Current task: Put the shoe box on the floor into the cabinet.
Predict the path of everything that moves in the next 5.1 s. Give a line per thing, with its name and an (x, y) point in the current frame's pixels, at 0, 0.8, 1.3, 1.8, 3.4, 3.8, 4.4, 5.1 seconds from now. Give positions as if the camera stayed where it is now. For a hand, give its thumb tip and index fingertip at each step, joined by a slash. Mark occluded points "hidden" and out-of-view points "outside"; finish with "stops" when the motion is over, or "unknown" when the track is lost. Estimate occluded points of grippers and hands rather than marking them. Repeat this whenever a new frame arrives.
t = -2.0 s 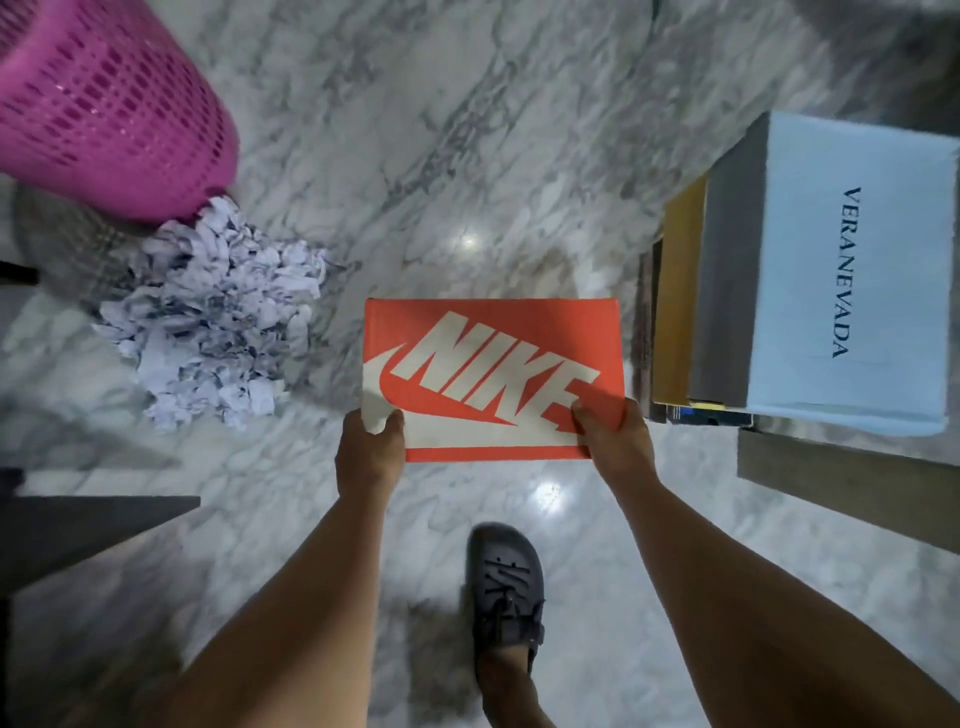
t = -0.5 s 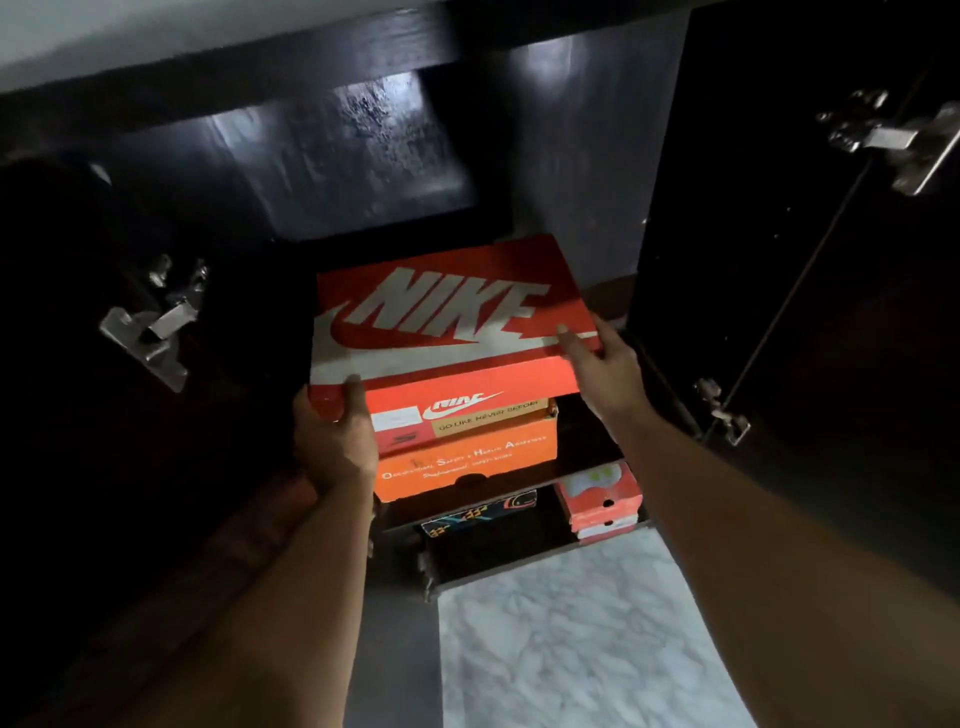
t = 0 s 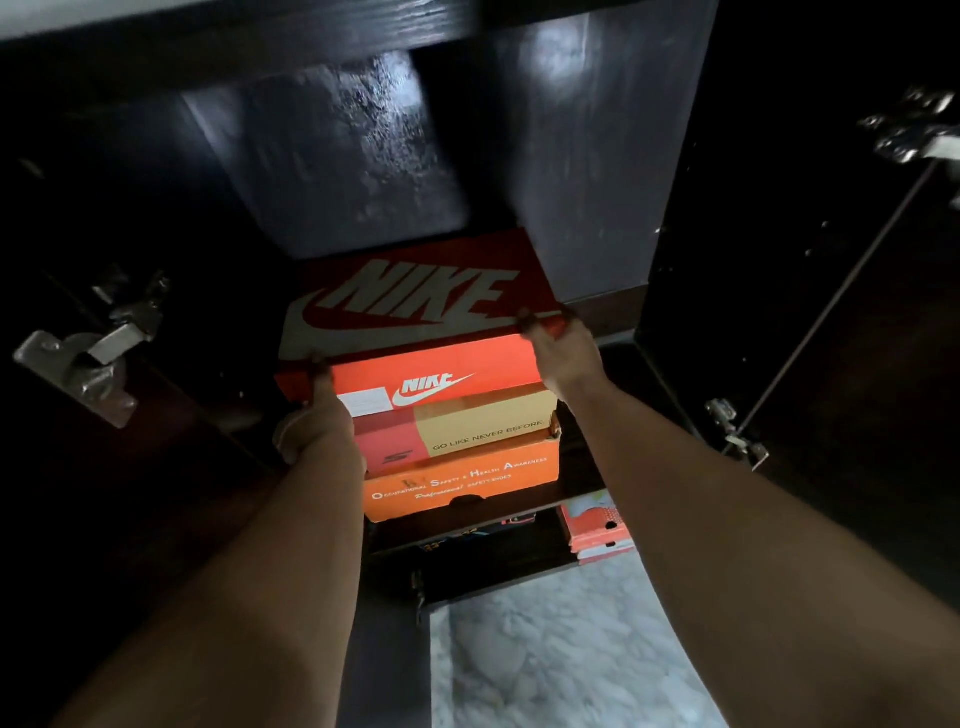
red Nike shoe box: (420, 318) hidden hidden hidden (388, 312) stops
light blue Veranevada shoe box: outside outside outside outside (670, 479) (620, 418) (592, 391) (578, 375)
left hand: (308, 362)/(313, 401) outside outside outside (667, 588)/(641, 561) (617, 487)/(597, 480) (585, 434)/(569, 436) (740, 645)/(699, 644)
right hand: (519, 307)/(536, 318) outside outside outside (771, 568)/(781, 548) (692, 483)/(701, 452) (669, 427)/(679, 424) (775, 621)/(786, 616)

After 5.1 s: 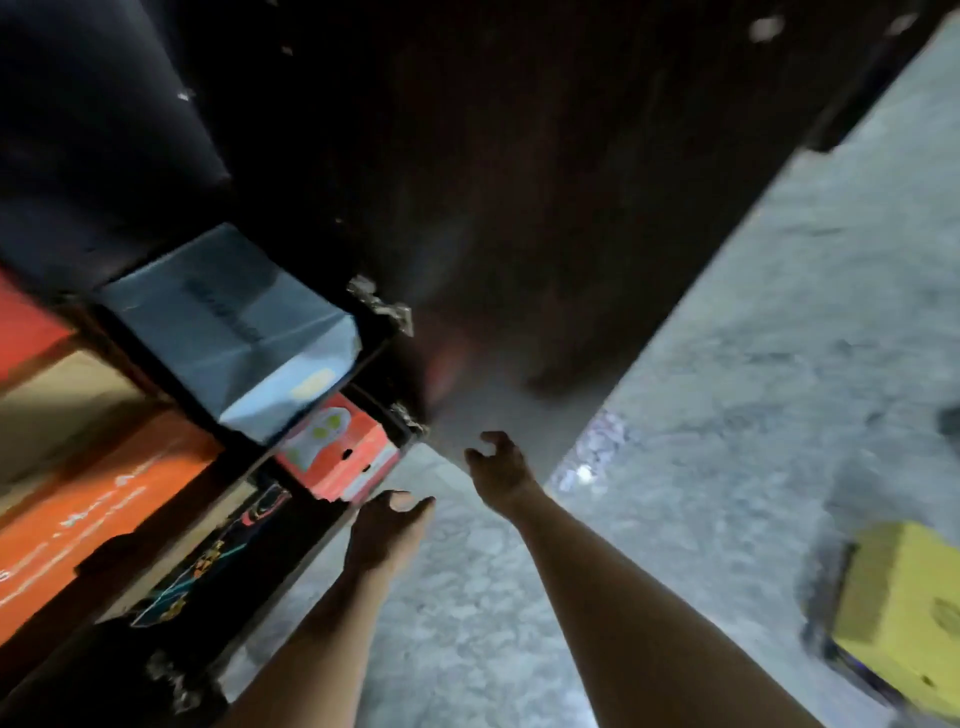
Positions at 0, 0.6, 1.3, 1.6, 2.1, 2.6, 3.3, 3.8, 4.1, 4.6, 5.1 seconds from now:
yellow Lace Lynelle shoe box: (905, 612) (905, 612) (923, 607) (865, 598) (580, 655) (340, 390) (204, 286) (207, 292) (209, 324) stops
black Skechers shoe box: (855, 668) (855, 668) (855, 668) (855, 668) (855, 668) (855, 668) (855, 668) (855, 668) (855, 668) (855, 668) (872, 618)
left hand: (446, 494)/(424, 516) (886, 591)/(840, 578) (904, 612)/(863, 588) (857, 617)/(822, 594) outside/(530, 689) (317, 509)/(270, 489) (222, 372)/(150, 375) (233, 390)/(172, 404) (491, 524)/(471, 536) (835, 585)/(802, 570) (870, 644)/(837, 614)
right hand: (468, 453)/(481, 440) outside/(959, 631) (930, 647)/(936, 655) (894, 653)/(898, 654) outside/(646, 701) (398, 475)/(428, 427) (265, 302)/(300, 274) (278, 292)/(332, 280) (485, 505)/(512, 509) (956, 632)/(941, 655) (884, 642)/(900, 658)

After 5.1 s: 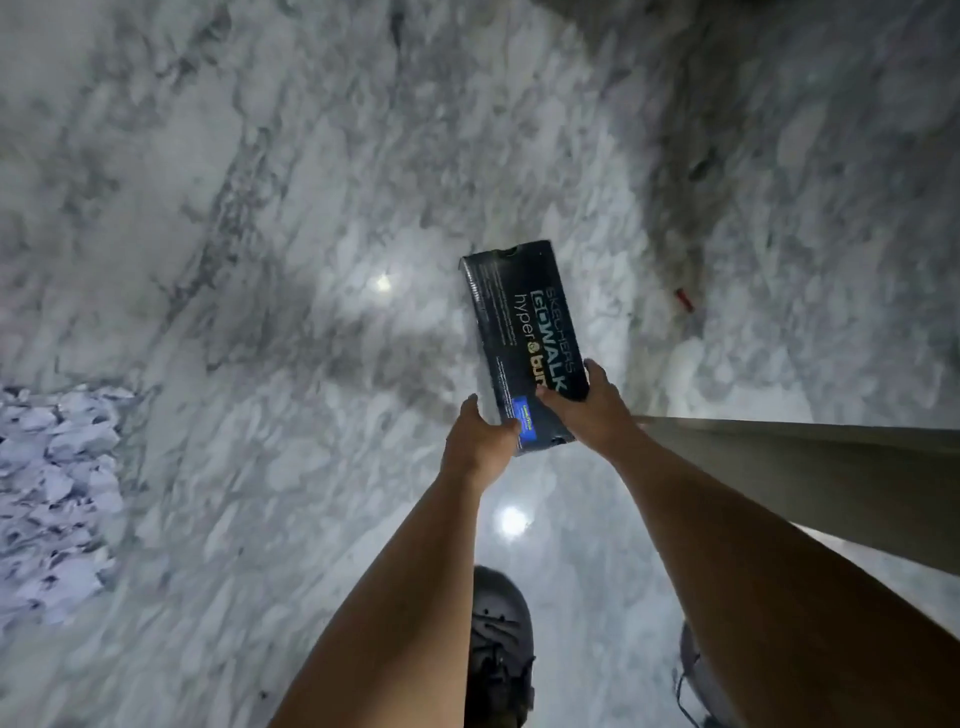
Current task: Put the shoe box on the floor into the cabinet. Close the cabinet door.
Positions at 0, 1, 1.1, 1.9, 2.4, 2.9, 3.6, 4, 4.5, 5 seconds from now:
black Skechers shoe box: (525, 345) outside outside hidden hidden hidden hidden hidden hidden hidden

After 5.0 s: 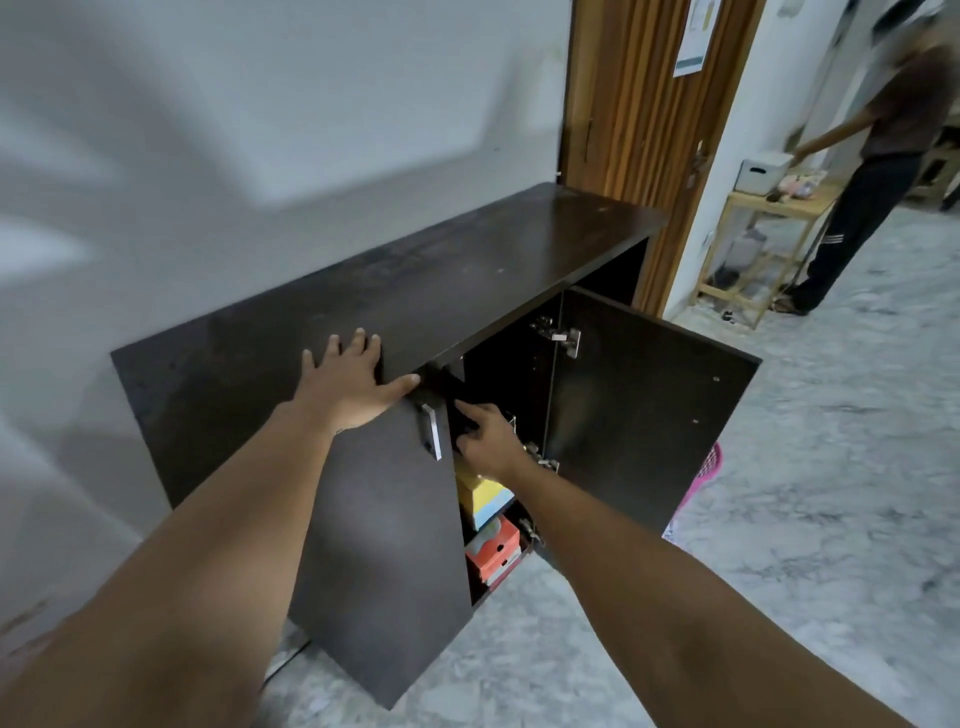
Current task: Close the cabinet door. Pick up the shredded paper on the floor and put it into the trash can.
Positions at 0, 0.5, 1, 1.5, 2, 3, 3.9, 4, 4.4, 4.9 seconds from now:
dark cabinet door: (638, 420) (619, 444) (562, 463) (500, 455) (508, 443) hidden hidden hidden hidden hidden
shredded white paper: (662, 552) (662, 552) (662, 552) (662, 552) (662, 552) (662, 552) (655, 563) (657, 564) (662, 553) (681, 514)
left hand: (412, 374)/(376, 333) (452, 355)/(432, 312) (451, 345)/(434, 316) (450, 345)/(434, 317) (515, 331)/(525, 305) (647, 540)/(647, 522) (655, 562)/(651, 548) (656, 563)/(650, 550) (666, 548)/(657, 541) (682, 508)/(677, 510)
right hand: (465, 440)/(460, 408) (715, 353)/(731, 354) (582, 428)/(565, 418) (480, 396)/(477, 381) (532, 418)/(534, 406) (688, 557)/(688, 555) (678, 573)/(679, 564) (681, 571)/(681, 566) (686, 556)/(687, 557) (706, 505)/(706, 508)

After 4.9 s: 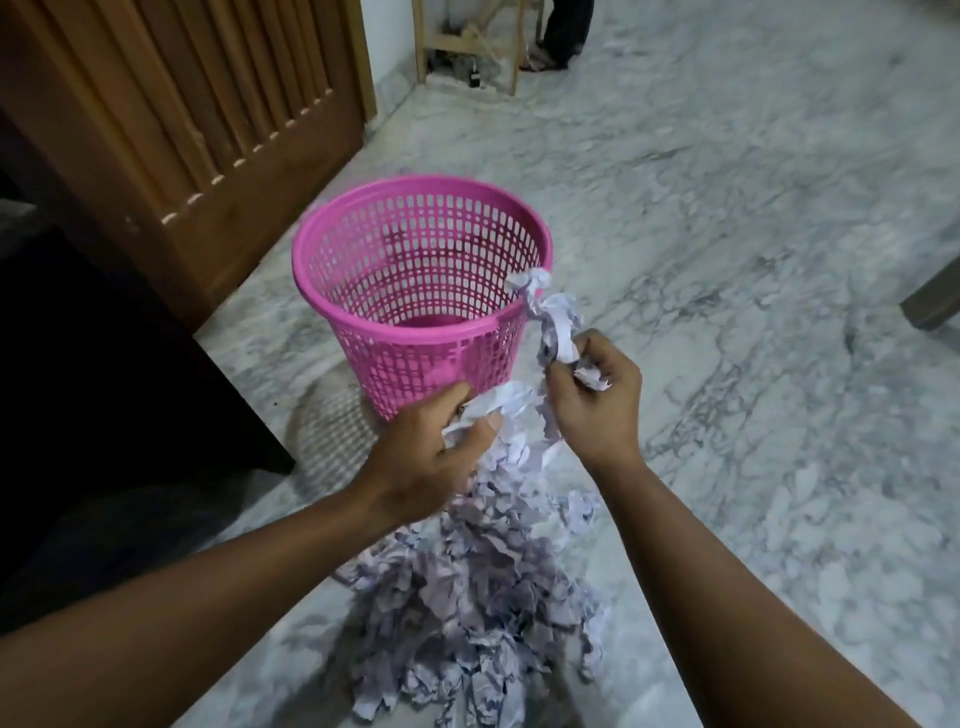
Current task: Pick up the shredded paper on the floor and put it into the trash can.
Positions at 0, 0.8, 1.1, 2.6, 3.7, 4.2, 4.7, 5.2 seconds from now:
shredded white paper: (502, 450) (456, 583) (456, 583) (498, 503) (501, 629) (487, 558) (487, 600) (481, 615)
left hand: (499, 413)/(487, 429) (436, 248)/(440, 242) (467, 538)/(475, 500) (471, 435)/(460, 434) (477, 485)/(476, 473) (463, 487)/(453, 445) (458, 531)/(462, 484) (473, 603)/(470, 507)
right hand: (561, 366)/(566, 379) (508, 201)/(503, 214) (591, 396)/(585, 406) (540, 413)/(542, 402) (606, 372)/(595, 360) (498, 452)/(507, 428) (520, 489)/(510, 483) (479, 598)/(494, 507)

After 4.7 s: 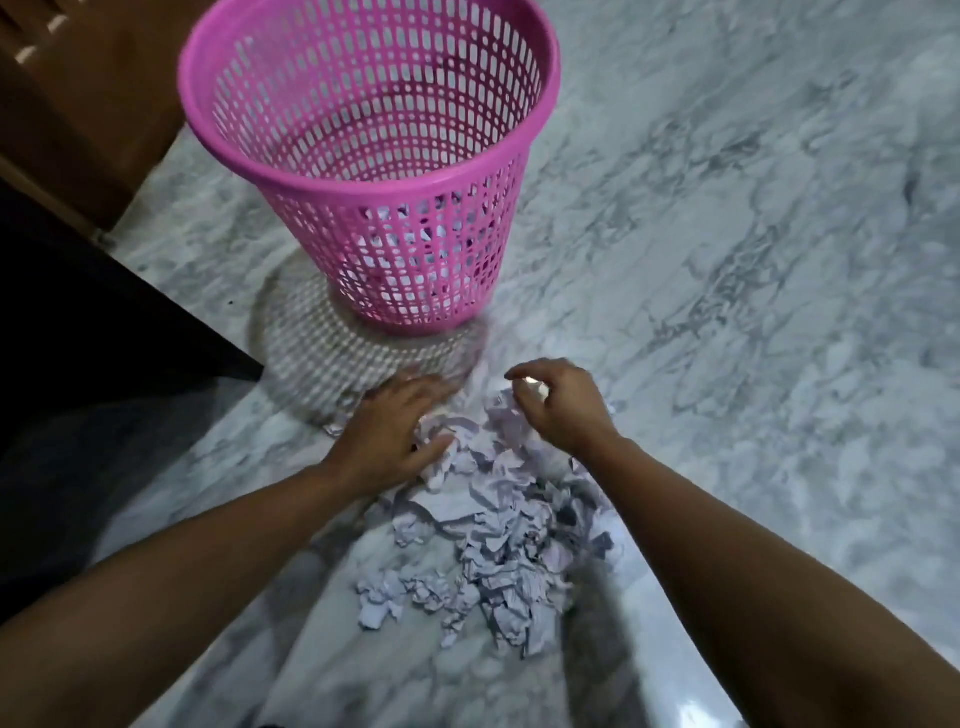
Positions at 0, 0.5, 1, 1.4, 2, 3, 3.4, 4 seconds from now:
shredded white paper: (487, 503) (482, 517) (486, 537) (500, 418) outside (486, 578) (496, 500) (495, 459)
left hand: (453, 433)/(453, 382) (473, 504)/(464, 407) (456, 466)/(457, 458) (454, 407)/(443, 415) outside (477, 662)/(454, 515) (468, 531)/(478, 482) (446, 472)/(465, 456)
right hand: (521, 384)/(508, 378) (480, 499)/(491, 405) (504, 480)/(520, 470) (545, 381)/(564, 397) outside (491, 657)/(512, 529) (500, 537)/(515, 489) (520, 474)/(527, 456)

